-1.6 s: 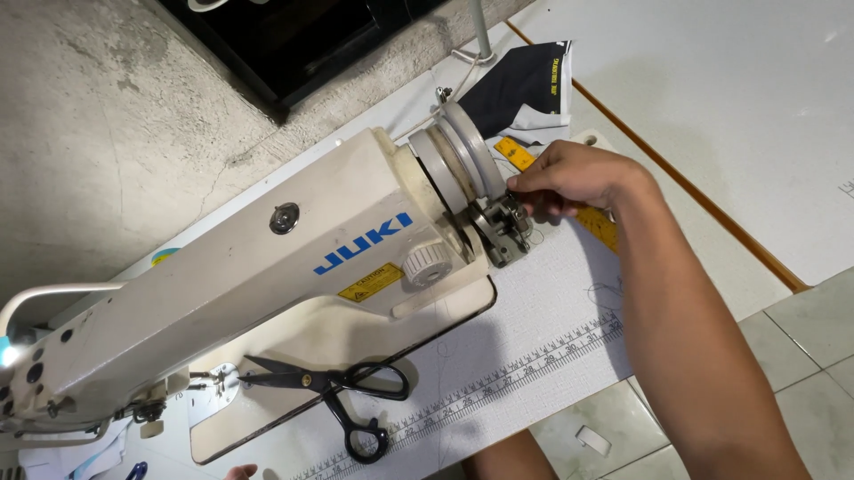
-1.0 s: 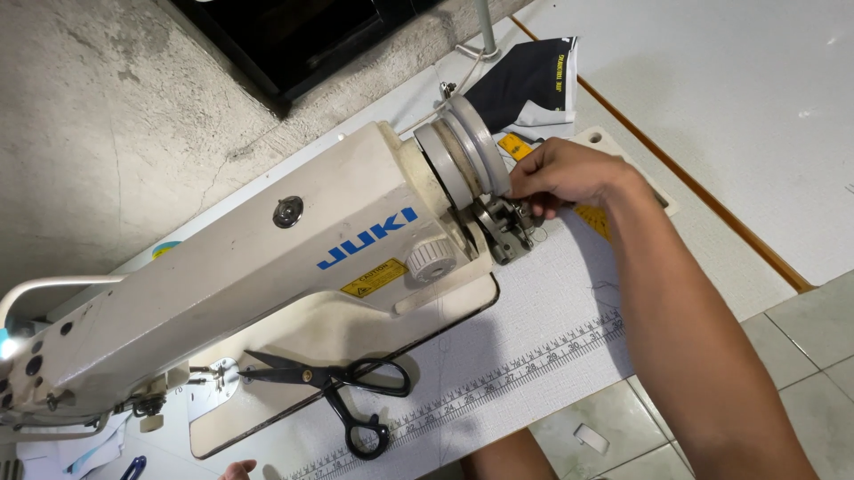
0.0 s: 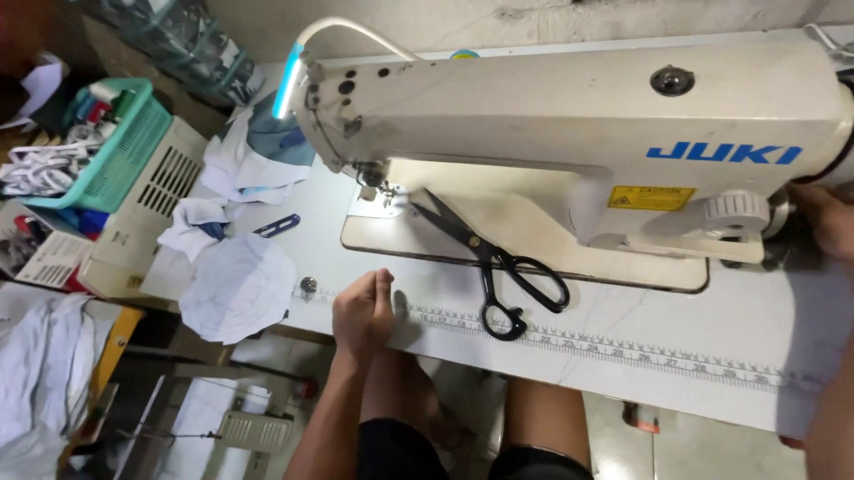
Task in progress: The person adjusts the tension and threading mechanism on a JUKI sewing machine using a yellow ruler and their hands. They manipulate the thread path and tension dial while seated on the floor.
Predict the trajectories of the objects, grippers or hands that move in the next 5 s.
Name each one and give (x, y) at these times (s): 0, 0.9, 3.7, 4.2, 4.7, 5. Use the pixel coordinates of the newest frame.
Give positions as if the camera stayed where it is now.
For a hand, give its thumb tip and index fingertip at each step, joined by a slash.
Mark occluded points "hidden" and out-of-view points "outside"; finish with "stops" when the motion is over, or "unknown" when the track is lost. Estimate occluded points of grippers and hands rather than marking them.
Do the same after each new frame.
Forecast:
small metal bobbin: hidden hidden (771, 217) (791, 207) (785, 225) (780, 231)
left hand: (383, 273)/(391, 284) (374, 274)/(390, 279) (351, 259)/(364, 268) stops
right hand: (785, 183)/(772, 188) (807, 177)/(818, 170) (775, 198)/(770, 191) (833, 175)/(795, 169) (794, 214)/(779, 226) (780, 236)/(780, 238)

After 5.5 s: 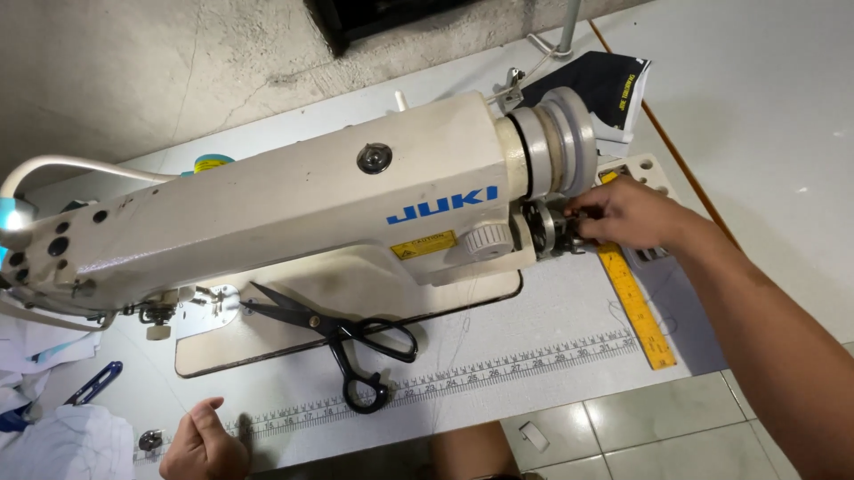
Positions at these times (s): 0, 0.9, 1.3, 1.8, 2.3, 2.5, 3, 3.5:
small metal bobbin: (572, 221) (583, 223) (612, 179) (657, 404) outside outside outside outside
left hand: (195, 408)/(221, 401) (186, 409)/(213, 410) (196, 407)/(205, 401) (196, 437)/(91, 458) outside outside outside outside
right hand: (579, 230)/(564, 223) (579, 225)/(588, 236) (613, 183)/(612, 157) (659, 416)/(656, 388) outside outside outside outside

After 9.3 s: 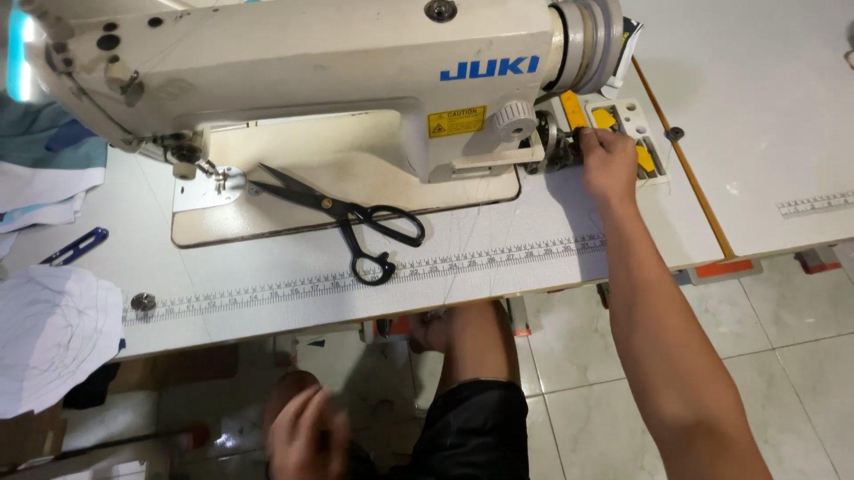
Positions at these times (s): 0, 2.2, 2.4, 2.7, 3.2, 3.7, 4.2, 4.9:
right hand: (584, 127)/(588, 147) (479, 335)/(475, 317) (445, 359)/(433, 375) (439, 471)/outside (599, 142)/(577, 143) (593, 143)/(581, 134) (593, 127)/(585, 135) (586, 121)/(579, 125)

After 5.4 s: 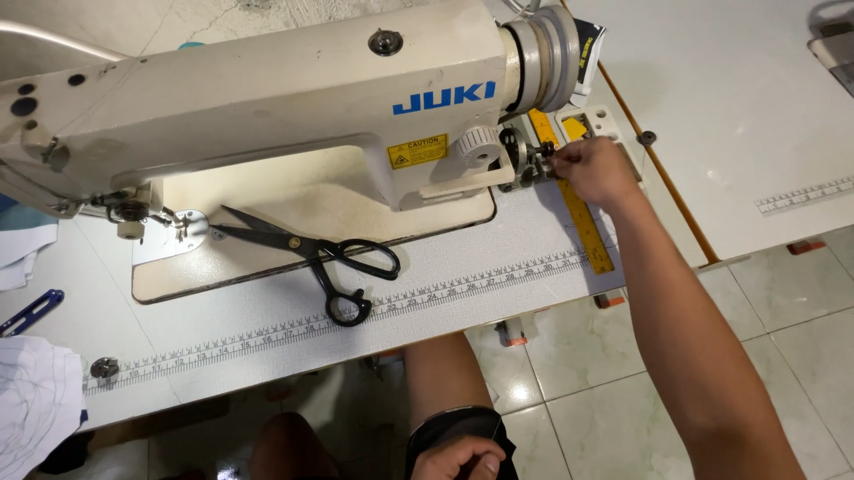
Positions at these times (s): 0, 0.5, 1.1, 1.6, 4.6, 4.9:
left hand: (493, 452)/(506, 463) (502, 464)/(511, 475) (501, 465)/(512, 478) (211, 337)/(130, 335) (204, 327)/(224, 319) (204, 331)/(220, 321)
right hand: (553, 165)/(548, 164) (564, 178)/(559, 177) (561, 190)/(554, 186) (569, 192)/(570, 185) unknown

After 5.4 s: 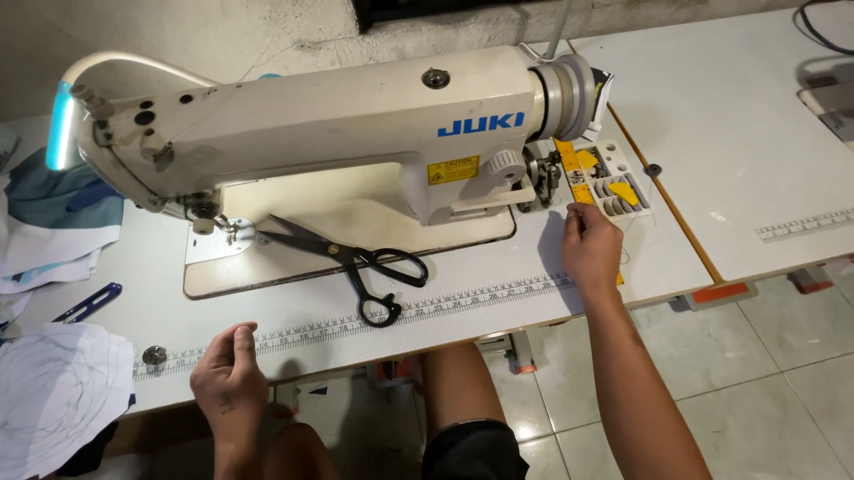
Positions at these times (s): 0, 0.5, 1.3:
right hand: (575, 216)/(569, 206) (574, 217)/(569, 207) (584, 155)/(574, 152)

